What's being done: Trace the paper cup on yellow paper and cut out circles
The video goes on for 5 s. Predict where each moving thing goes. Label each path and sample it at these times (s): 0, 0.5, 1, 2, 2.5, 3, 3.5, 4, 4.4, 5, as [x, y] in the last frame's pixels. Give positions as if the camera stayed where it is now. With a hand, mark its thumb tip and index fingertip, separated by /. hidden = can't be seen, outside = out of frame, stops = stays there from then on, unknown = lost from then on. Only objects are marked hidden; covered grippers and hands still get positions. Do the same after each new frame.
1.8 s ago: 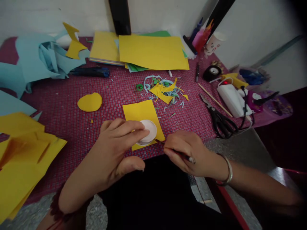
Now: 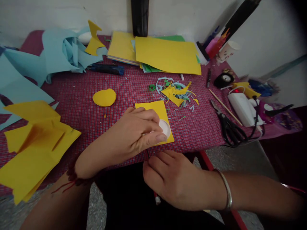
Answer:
white paper cup: [163, 130] [163, 130] [163, 129] [159, 131] [128, 124] [102, 124] stops
red pencil: [155, 194] [172, 177] [185, 162] [174, 135] [168, 140] [169, 140] [167, 139] [205, 113] stops
folded yellow paper: [155, 111] [155, 111] [155, 111] [155, 111] [155, 111] [155, 111] [155, 111] [167, 127] [171, 137] [184, 161]
left hand: [166, 137]/[162, 139] [170, 139]/[165, 136] [171, 142]/[166, 135] [156, 140]/[165, 131] [132, 132]/[126, 118] unknown
right hand: [150, 176]/[148, 176] [171, 174]/[164, 176] [188, 158]/[182, 163] [186, 142]/[178, 139] [179, 146]/[171, 144] [180, 145]/[171, 144] [180, 145]/[170, 145] [203, 134]/[205, 117] [193, 145]/[188, 137] [199, 166]/[191, 152]

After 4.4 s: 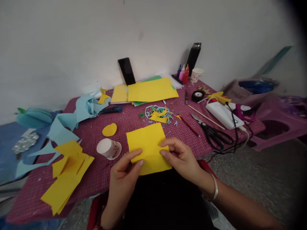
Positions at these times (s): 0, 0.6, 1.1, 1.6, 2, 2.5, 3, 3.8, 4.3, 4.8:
folded yellow paper: [148, 149] [152, 162] [150, 164] [152, 158] [144, 153] [145, 159] [145, 159] [144, 178] [147, 175] [150, 179]
left hand: [142, 162]/[140, 151] [143, 173]/[144, 164] [139, 175]/[143, 176] [141, 153]/[137, 157] [136, 150]/[136, 150] [133, 157]/[131, 161] [137, 162]/[136, 161] [135, 167]/[134, 174] [141, 173]/[142, 174] [142, 177]/[139, 179]
right hand: [163, 152]/[160, 147] [164, 165]/[159, 156] [164, 169]/[157, 164] [159, 141]/[156, 134] [163, 148]/[163, 155] [156, 167]/[145, 174] [145, 168]/[146, 170] [150, 183]/[153, 188] [152, 182]/[155, 185] [154, 180]/[148, 172]

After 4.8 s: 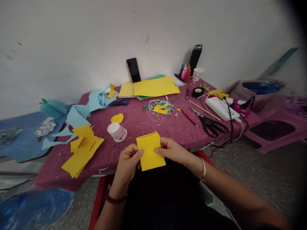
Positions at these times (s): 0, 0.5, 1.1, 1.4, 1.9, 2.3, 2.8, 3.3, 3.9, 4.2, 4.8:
folded yellow paper: [151, 151] [151, 150] [142, 143] [142, 146] [132, 146] [128, 146] [129, 132] [123, 125] [126, 128] [127, 129] [130, 130]
black scissors: [207, 121] [207, 121] [207, 121] [207, 121] [207, 121] [204, 121] [211, 120] [157, 139] [154, 141] [154, 143] [160, 143]
left hand: [144, 150]/[141, 153] [143, 155]/[141, 149] [139, 146]/[138, 142] [140, 147]/[137, 141] [142, 145]/[130, 136] [137, 145]/[127, 136] [138, 131]/[128, 123] [132, 123]/[123, 117] [135, 125]/[126, 120] [136, 126]/[129, 121] [140, 128]/[128, 120]
right hand: [154, 151]/[149, 148] [154, 149]/[150, 144] [151, 151]/[152, 149] [151, 146]/[153, 147] [186, 128]/[183, 126] [209, 128]/[208, 121] [206, 126]/[204, 122] [157, 151]/[149, 135] [152, 149]/[146, 137] [154, 151]/[147, 141] [160, 153]/[155, 149]

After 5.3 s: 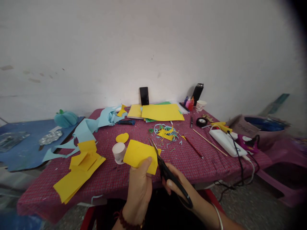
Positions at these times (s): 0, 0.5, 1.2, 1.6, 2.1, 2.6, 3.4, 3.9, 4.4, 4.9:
folded yellow paper: [141, 156] [141, 155] [148, 159] [152, 164] [153, 163] [153, 164] [158, 170] [158, 172] [154, 180] [156, 184]
black scissors: [168, 173] [170, 173] [184, 175] [180, 176] [180, 178] [181, 179] [181, 180] [182, 180] [185, 183] [184, 184]
left hand: [152, 156]/[143, 146] [151, 156]/[144, 146] [158, 167]/[154, 158] [162, 175]/[160, 165] [158, 163]/[158, 162] [158, 164]/[159, 164] [164, 170]/[164, 173] [164, 172]/[163, 174] [160, 179]/[160, 182] [163, 181]/[164, 184]
right hand: [167, 182]/[160, 173] [169, 183]/[164, 177] [187, 187]/[176, 179] [183, 189]/[174, 183] [183, 188]/[172, 179] [185, 191]/[176, 186] [184, 192]/[175, 185] [187, 193]/[175, 186] [192, 198]/[181, 191] [188, 198]/[178, 188]

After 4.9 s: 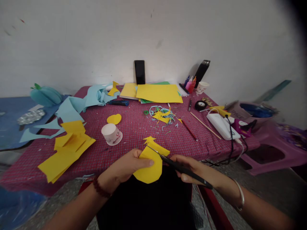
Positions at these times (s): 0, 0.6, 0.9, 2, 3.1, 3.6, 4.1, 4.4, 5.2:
folded yellow paper: [149, 165] [147, 159] [150, 162] [141, 146] [145, 148] [137, 146] [126, 143] [127, 143] [133, 144]
black scissors: [177, 166] [177, 161] [177, 162] [175, 141] [172, 137] [166, 136] [173, 132] [167, 161] [156, 165]
left hand: [156, 164]/[157, 165] [153, 160]/[154, 162] [158, 162]/[158, 165] [147, 141]/[147, 140] [140, 149]/[144, 142] [137, 144]/[136, 142] [123, 143]/[122, 137] [125, 143]/[122, 138] [131, 142]/[129, 137]
right hand: [181, 180]/[170, 169] [181, 172]/[170, 165] [180, 174]/[169, 165] [176, 148]/[172, 134] [149, 152]/[146, 149] [173, 140]/[167, 136] [177, 139]/[175, 133] [163, 177]/[157, 150] [151, 175]/[145, 159]

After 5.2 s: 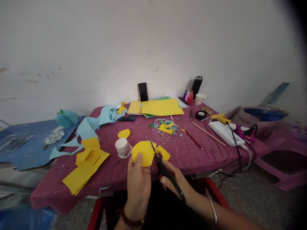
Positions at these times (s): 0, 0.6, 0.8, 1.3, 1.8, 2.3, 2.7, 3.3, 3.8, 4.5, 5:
folded yellow paper: [143, 153] [145, 156] [147, 157] [147, 155] [155, 162] [160, 175] [161, 175] [161, 169] [161, 170] [165, 176] [167, 175]
black scissors: [165, 171] [169, 170] [171, 170] [172, 167] [179, 146] [183, 147] stops
left hand: [142, 152]/[140, 148] [144, 152]/[143, 149] [146, 153]/[144, 151] [147, 151]/[146, 151] [154, 158]/[154, 154] [156, 165]/[155, 168] [155, 172]/[151, 175] [156, 171]/[152, 160] [154, 172]/[152, 165] [152, 180]/[163, 176] [160, 187]/[164, 184]
right hand: [161, 180]/[155, 168] [168, 179]/[161, 170] [169, 178]/[162, 169] [170, 176]/[162, 168] [187, 152]/[180, 147] [173, 172]/[168, 176] [173, 176]/[168, 174] [168, 171]/[170, 172] [171, 173]/[171, 176] [171, 178]/[164, 166] [174, 182]/[171, 184]

